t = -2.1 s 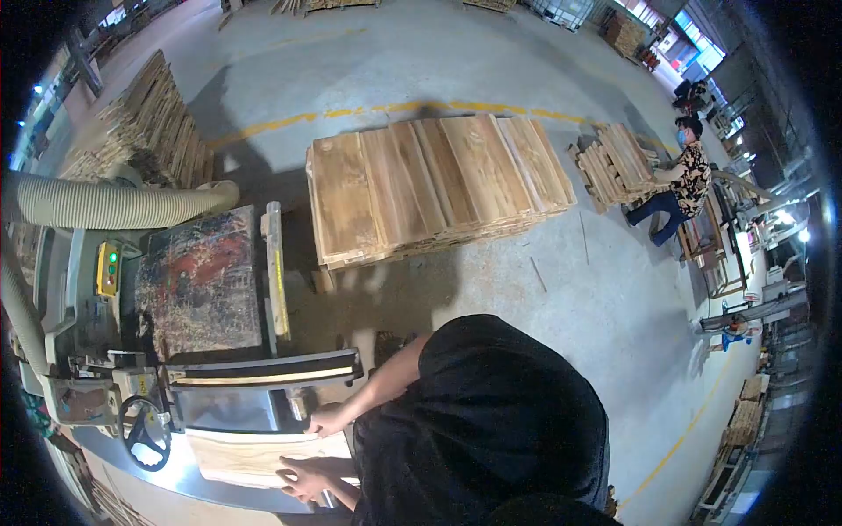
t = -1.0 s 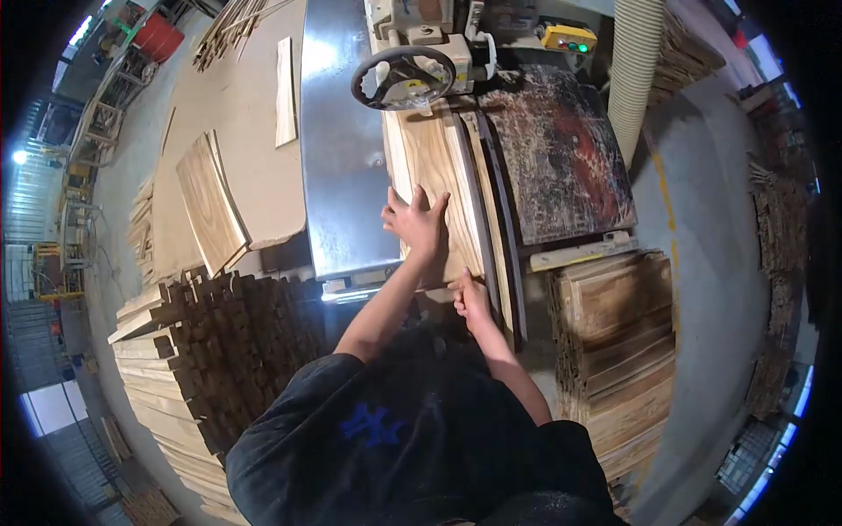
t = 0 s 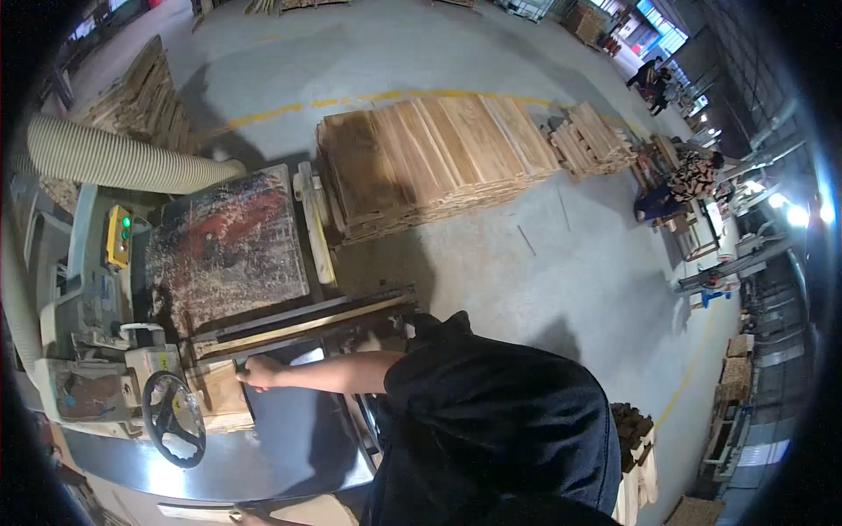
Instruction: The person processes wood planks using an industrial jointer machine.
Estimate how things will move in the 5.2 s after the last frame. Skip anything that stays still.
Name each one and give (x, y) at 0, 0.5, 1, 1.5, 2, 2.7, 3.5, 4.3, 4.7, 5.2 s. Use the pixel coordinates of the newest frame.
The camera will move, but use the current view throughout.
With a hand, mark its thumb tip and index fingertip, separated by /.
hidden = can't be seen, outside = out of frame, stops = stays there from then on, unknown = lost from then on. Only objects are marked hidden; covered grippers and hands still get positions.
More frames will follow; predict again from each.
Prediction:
narrow pale wood plank: (210, 514) (296, 409) (292, 360) (253, 379) (226, 384) hidden hidden hidden hidden hidden
wide brown wood plank: (316, 513) (316, 513) (316, 513) (316, 513) (316, 513) outside (315, 412) (237, 383) (249, 377) (242, 396)
left hand: (224, 500)/(222, 512) (316, 393)/(290, 420) (307, 351)/(282, 363) (255, 361)/(233, 376) outside outside (428, 398)/(382, 435) (321, 414)/(282, 430) (302, 521)/outside outside
right hand: (236, 376)/(257, 385) (348, 383)/(360, 381) (357, 361)/(360, 368) (303, 369)/(324, 380) (251, 371)/(272, 381) (291, 398)/(297, 400) (377, 371)/(377, 373) (291, 354)/(308, 357) (287, 361)/(309, 365) (259, 373)/(280, 384)

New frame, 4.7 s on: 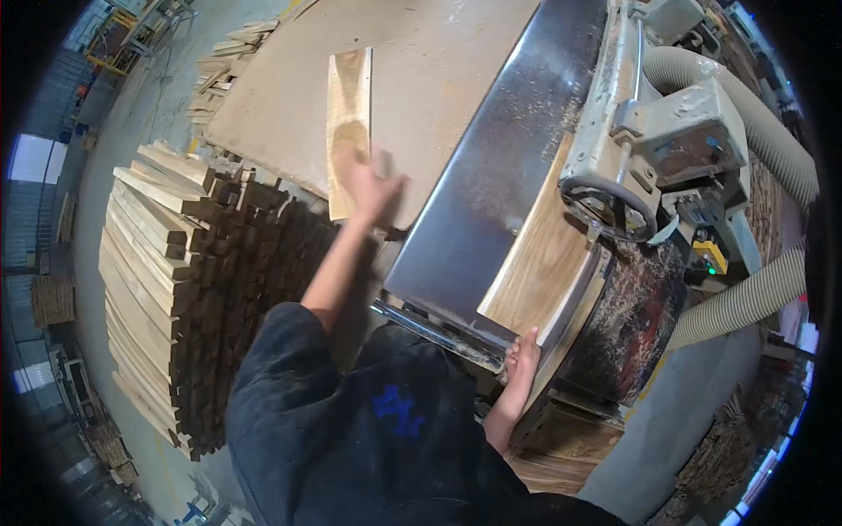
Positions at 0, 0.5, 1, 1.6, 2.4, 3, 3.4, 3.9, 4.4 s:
wide brown wood plank: (542, 256) (549, 247) (561, 225) hidden hidden hidden hidden hidden hidden
knotted wood plank: (350, 131) (364, 134) (446, 226) (546, 327) (565, 273) (578, 253) hidden hidden hidden
pale grained wood plank: hidden hidden hidden hidden (499, 148) (506, 225) (512, 342) (536, 336) (564, 281)
left hand: (410, 180)/(386, 158) (376, 166)/(355, 147) (439, 280)/(423, 251) (507, 363)/(515, 324) (526, 208)/(538, 182) (481, 303)/(491, 251) (428, 402)/(477, 362) (514, 366)/(522, 327) (573, 300)/(569, 260)
right hand: (539, 325)/(521, 339) (552, 294)/(531, 303) (578, 249)/(563, 253) (472, 394)/(495, 386) (519, 309)/(546, 308) (526, 275)/(549, 269) (480, 389)/(489, 383) (464, 389)/(492, 384) (495, 322)/(535, 315)

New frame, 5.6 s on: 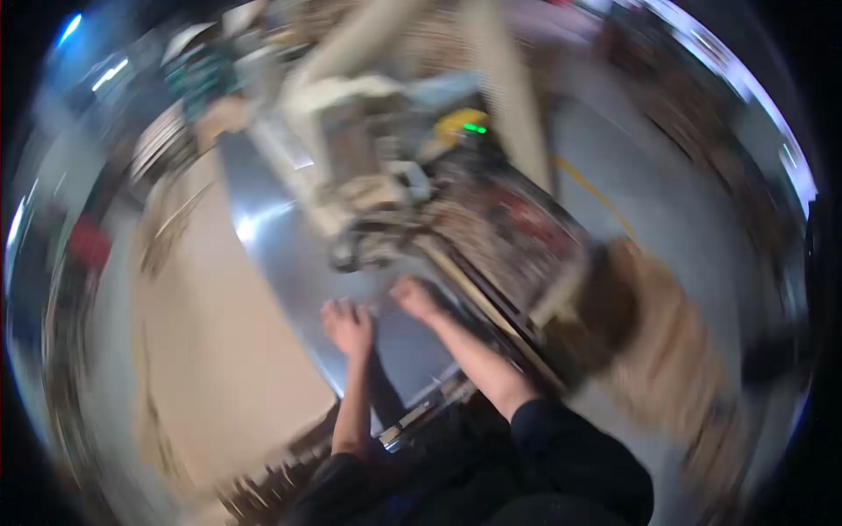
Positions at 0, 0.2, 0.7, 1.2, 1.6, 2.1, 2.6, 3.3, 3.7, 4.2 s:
left hand: (360, 309)/(344, 301) (366, 309)/(351, 304) (436, 347)/(421, 339) (578, 410)/(564, 400) (665, 411)/(649, 414) (687, 433)/(675, 436) (670, 418)/(662, 430) (673, 411)/(677, 422) (677, 413)/(673, 424) (681, 419)/(677, 428)
right hand: (389, 294)/(391, 289) (445, 375)/(440, 362) (548, 507)/(546, 507) (558, 500)/(549, 500) (625, 497)/(616, 499) (696, 433)/(696, 435) (687, 430)/(692, 434) (663, 452)/(663, 451) (645, 514)/(636, 519) (655, 498)/(650, 502)

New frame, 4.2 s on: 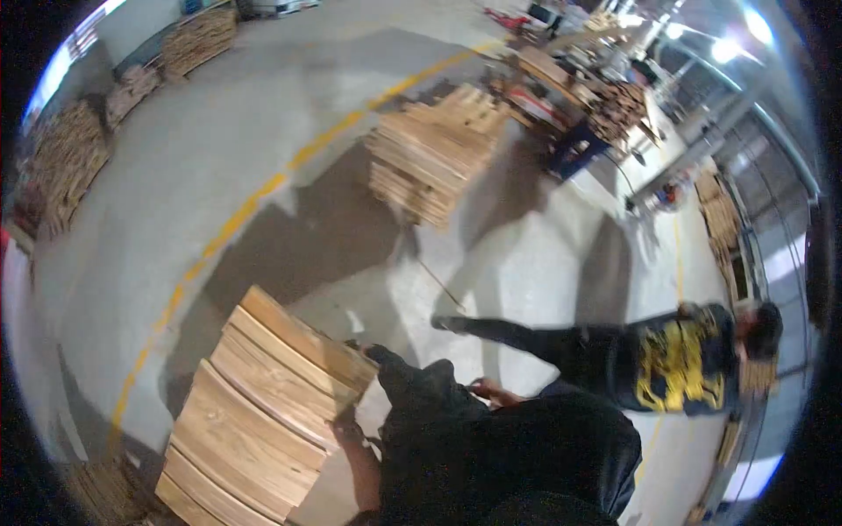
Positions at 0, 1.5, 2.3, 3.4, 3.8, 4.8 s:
bundle of wood planks: (295, 355) (324, 369) (318, 363) (326, 429) (323, 413) (294, 420)
left hand: (325, 418)/(343, 412) (366, 436)/(382, 427) (362, 423)/(362, 412) (359, 483)/(375, 467) (353, 447)/(366, 432) (338, 477)/(356, 460)
right hand: (462, 390)/(466, 391) (300, 326)/(284, 291) (286, 314)/(268, 299) unknown

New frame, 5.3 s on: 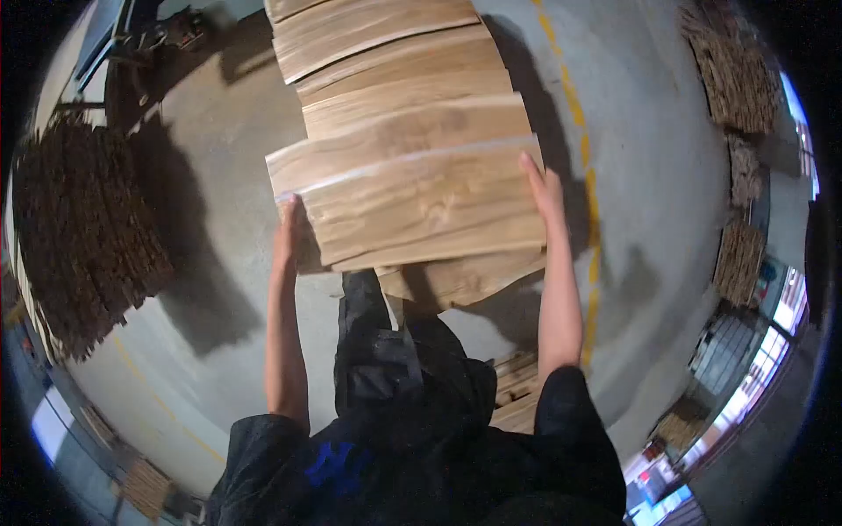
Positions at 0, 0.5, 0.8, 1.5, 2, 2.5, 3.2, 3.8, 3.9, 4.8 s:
bundle of wood planks: (414, 191) (420, 162) (406, 163) (376, 202) (383, 204) (381, 201) (378, 226) (379, 302) (351, 327) (203, 232)
left hand: (297, 195)/(301, 203) (326, 175)/(326, 169) (306, 181)/(315, 178) (288, 212)/(301, 210) (270, 211)/(285, 203) (277, 213)/(280, 204) (271, 213)/(291, 207) (238, 286)/(261, 261) (215, 331)/(233, 300) (128, 260)/(145, 244)
right hand: (520, 157)/(526, 160) (513, 129)/(528, 132) (506, 143)/(520, 144) (473, 199)/(475, 199) (469, 247)/(488, 243) (479, 190)/(480, 192) (491, 248)/(486, 242) (535, 352)/(521, 318) (518, 355)/(506, 322) (325, 201)/(335, 189)

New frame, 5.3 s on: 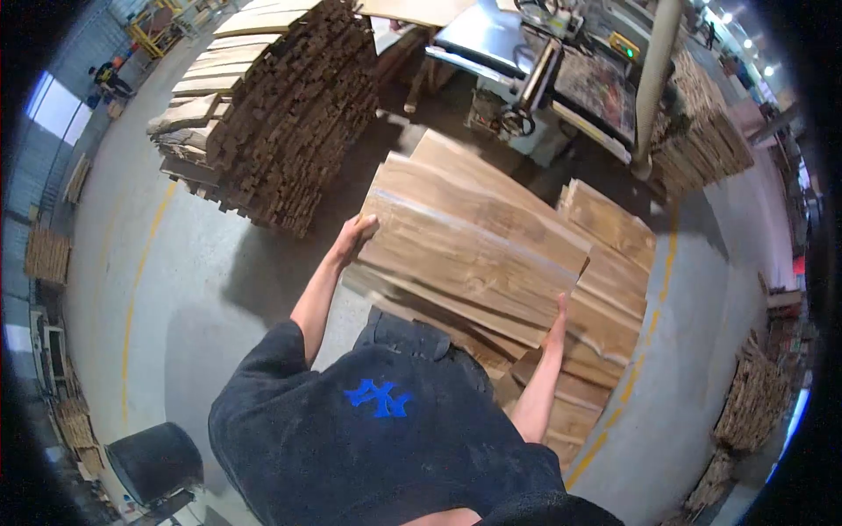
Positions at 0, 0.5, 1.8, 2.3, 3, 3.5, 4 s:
bundle of wood planks: (467, 252) (408, 146) (463, 27) (466, 42) (465, 20) (450, 2) (438, 5)
left hand: (374, 217)/(383, 216) (317, 146)/(329, 149) (417, 4)/(408, 1) (390, 29)/(396, 46) outside/(422, 8) outside outside
right hand: (562, 295)/(555, 293) (502, 162)/(501, 170) (525, 57)/(535, 70) (513, 71)/(508, 90) (502, 45)/(493, 65) (486, 5)/(488, 9) (447, 12)/(473, 20)

